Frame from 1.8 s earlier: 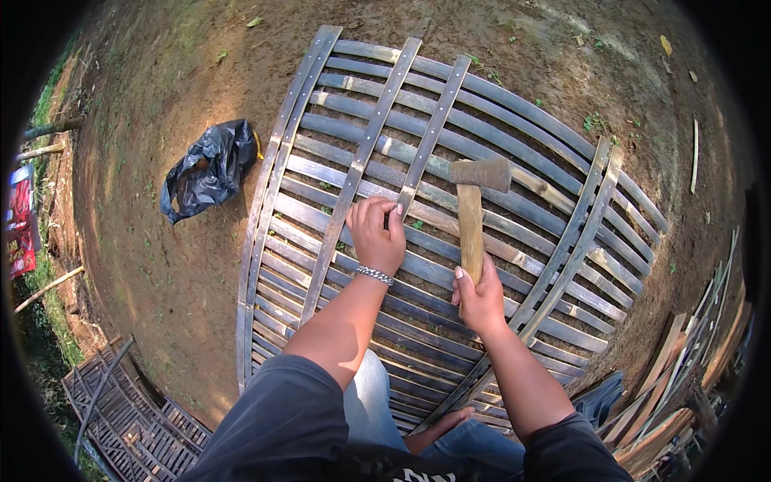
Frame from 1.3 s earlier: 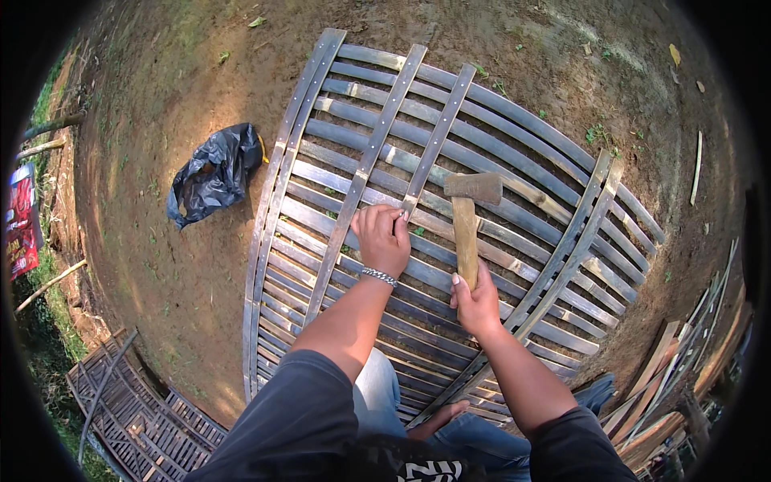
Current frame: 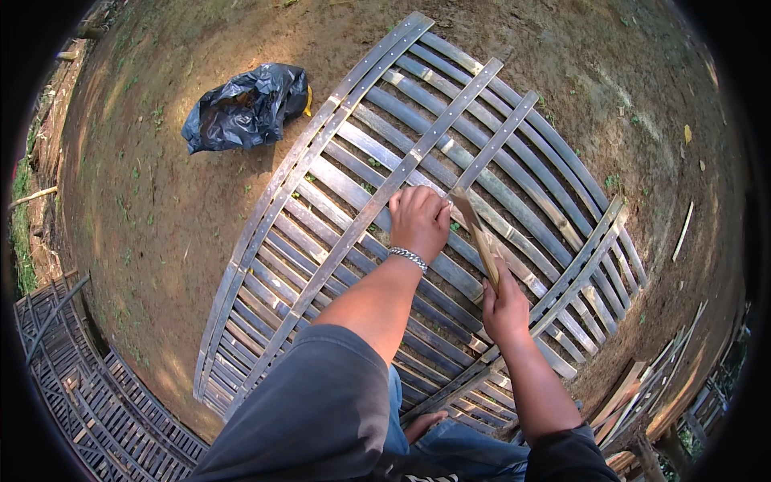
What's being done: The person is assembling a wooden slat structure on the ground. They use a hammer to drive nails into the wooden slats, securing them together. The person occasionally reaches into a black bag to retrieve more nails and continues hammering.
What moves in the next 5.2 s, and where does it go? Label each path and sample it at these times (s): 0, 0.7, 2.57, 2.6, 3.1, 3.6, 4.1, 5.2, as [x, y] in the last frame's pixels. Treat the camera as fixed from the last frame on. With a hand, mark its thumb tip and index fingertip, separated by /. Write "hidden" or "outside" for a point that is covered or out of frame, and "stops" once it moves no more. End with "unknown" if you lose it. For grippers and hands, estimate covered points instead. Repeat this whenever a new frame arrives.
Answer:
wooden-handled hatchet hammer: [477, 235] [478, 233] [488, 252] [487, 245] [520, 249] [482, 238] [501, 229] [507, 268]
left hand: [443, 208]/[442, 206] [445, 209]/[444, 208] [415, 200]/[387, 172] [414, 199]/[385, 170] [415, 198]/[388, 170] [414, 199]/[388, 168] [418, 199]/[393, 167] [403, 215]/[370, 186]
right hand: [487, 284]/[494, 257] [490, 284]/[500, 255] [480, 301]/[495, 276] [479, 299]/[494, 273] [485, 287]/[502, 259] [488, 283]/[499, 258] [497, 274]/[510, 248] [475, 303]/[486, 293]

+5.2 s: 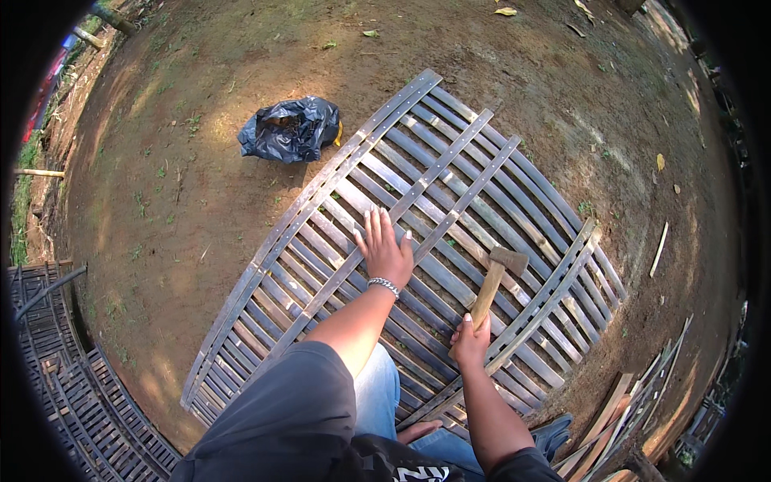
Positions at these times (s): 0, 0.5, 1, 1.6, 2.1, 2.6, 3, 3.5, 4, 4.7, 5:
wooden-handled hatchet hammer: [493, 284] [491, 287] [489, 288] [489, 287] [489, 288] [487, 287] [489, 291] [485, 288] [426, 229] [426, 235] [434, 234]
small metal nail: hidden hidden hidden hidden [282, 137] [388, 201] [392, 210] [397, 211] stops
left hand: [405, 235]/[378, 209] [280, 118]/[280, 118] [288, 130]/[287, 131] [286, 125]/[281, 122] [282, 141]/[279, 136] [387, 204]/[383, 202] [393, 210]/[388, 211] [396, 212]/[392, 213] stops
right hand: [466, 315]/[475, 307] [465, 313]/[477, 302] [462, 315]/[476, 304] [462, 314]/[475, 303] [463, 314]/[475, 301] [461, 313]/[471, 303] [461, 320]/[471, 309] [461, 319]/[474, 307] [435, 276]/[441, 246] [442, 279]/[443, 252] [444, 278]/[446, 248]

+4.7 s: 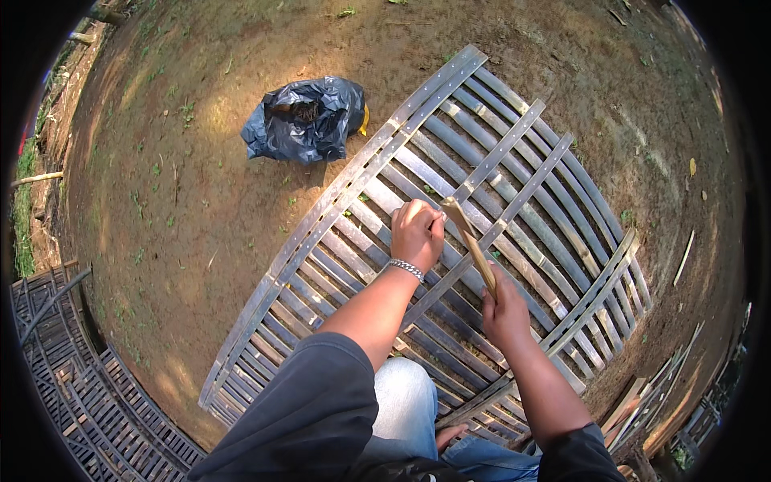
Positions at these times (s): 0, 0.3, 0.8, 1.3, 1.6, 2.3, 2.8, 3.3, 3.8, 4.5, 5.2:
wooden-handled hatchet hammer: [471, 245] [480, 243] [486, 245] [491, 256] [482, 248] [505, 252] [499, 242] [518, 222] [521, 213] [513, 218] [511, 218]
left hand: [440, 218]/[436, 219] [440, 217]/[437, 217] [442, 219]/[440, 220] [410, 228]/[400, 195] [411, 227]/[400, 195] [412, 229]/[413, 196] [414, 226]/[416, 194] [416, 227]/[415, 196] [399, 222]/[388, 200] [306, 116]/[306, 116] [303, 141]/[293, 137]
right hand: [486, 293]/[489, 265] [489, 293]/[494, 261] [490, 293]/[499, 263] [494, 307]/[503, 278] [488, 291]/[493, 264] [493, 294]/[502, 267] [498, 282]/[504, 256] [500, 271]/[514, 246] [491, 249]/[502, 239] [484, 252]/[497, 239] [482, 250]/[495, 240]

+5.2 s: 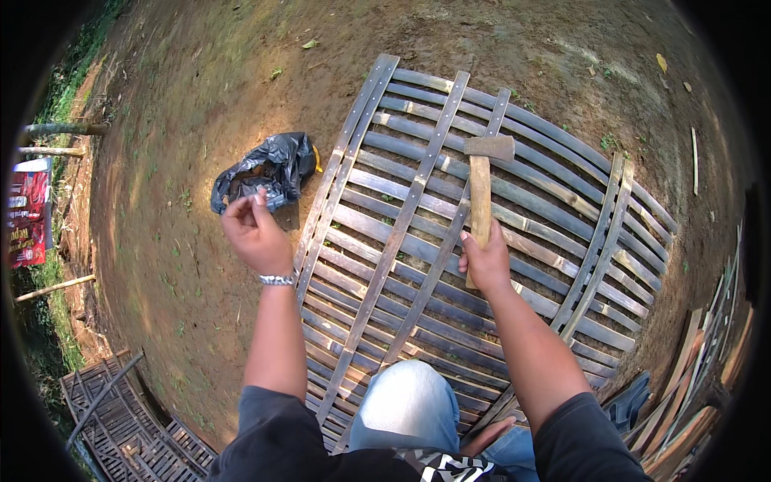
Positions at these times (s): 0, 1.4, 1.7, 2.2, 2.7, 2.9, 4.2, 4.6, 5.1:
wooden-handled hatchet hammer: [481, 193] [509, 259] [506, 259] [475, 284] [458, 258] [444, 241] [450, 234] [481, 223] [490, 228]
small metal nail: [257, 194] [471, 304] [412, 246] [401, 215] [402, 216] [405, 216] [410, 217] [403, 221] [401, 229]
left hand: [260, 196]/[251, 195] [468, 302]/[474, 301] [413, 245]/[412, 244] [400, 215]/[396, 217] [400, 217]/[397, 219] [403, 219]/[400, 220] [408, 222]/[405, 222] [410, 222]/[397, 221] [407, 226]/[394, 230]
right hand: [462, 234]/[476, 221] [470, 303]/[486, 283] [470, 309]/[488, 285] [457, 343]/[469, 312] [448, 320]/[460, 290] [461, 293]/[463, 259] [474, 280]/[470, 248] [470, 274]/[482, 253] [475, 278]/[484, 262]

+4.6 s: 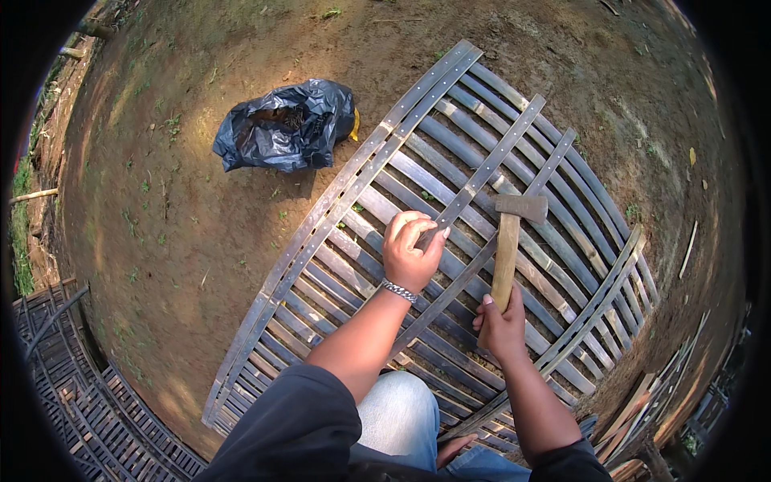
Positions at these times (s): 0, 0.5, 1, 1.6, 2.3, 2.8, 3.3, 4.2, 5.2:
wooden-handled hatchet hammer: [507, 249] [512, 257] [511, 256] [509, 255] [508, 254] [507, 255] [506, 253] [487, 253] [507, 240]
left hand: [444, 230]/[433, 226] [444, 235]/[431, 236] [443, 234]/[431, 238] [424, 230]/[421, 239] [420, 239]/[429, 234] [425, 237]/[426, 238] [436, 228]/[431, 225] [408, 239]/[387, 206] [411, 238]/[391, 205]
right hand: [484, 297]/[497, 278] [485, 301]/[494, 287] [485, 301]/[492, 289] [484, 301]/[490, 291] [482, 301]/[489, 290] [482, 301]/[488, 289] [480, 299]/[487, 287] [485, 308]/[495, 283] [507, 294]/[511, 265]

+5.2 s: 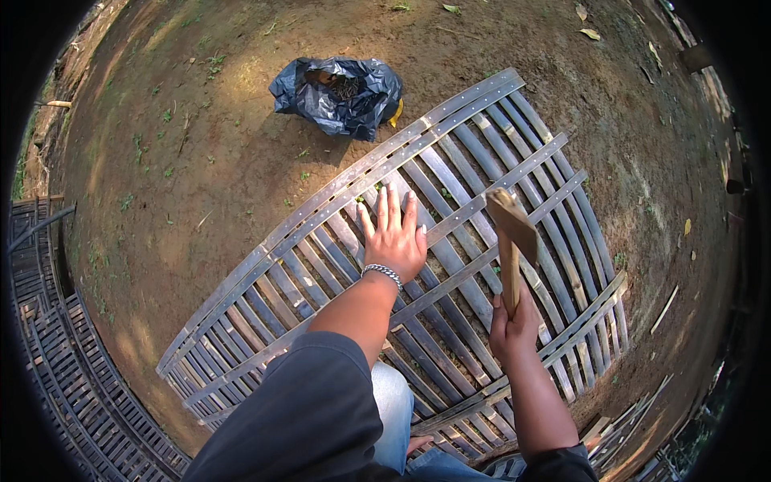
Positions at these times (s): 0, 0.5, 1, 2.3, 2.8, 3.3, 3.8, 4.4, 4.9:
wooden-handled hatchet hammer: [510, 249] [550, 291] [475, 249] [483, 246] [471, 254] [513, 290] [510, 291] [459, 278] [465, 277]
left hand: [420, 227]/[409, 193] [423, 226]/[413, 191] [422, 229]/[413, 193] [421, 228]/[412, 193] [419, 229]/[410, 193] [408, 234]/[398, 196] [407, 228]/[398, 193] [430, 240]/[441, 219] [390, 476]/[364, 465]
right hand: [498, 299]/[509, 272] [496, 300]/[511, 275] [487, 298]/[500, 275] [488, 295]/[497, 275] [480, 299]/[488, 273] [489, 328]/[496, 323] [486, 328]/[489, 316] [424, 317]/[446, 304] [421, 309]/[445, 304]

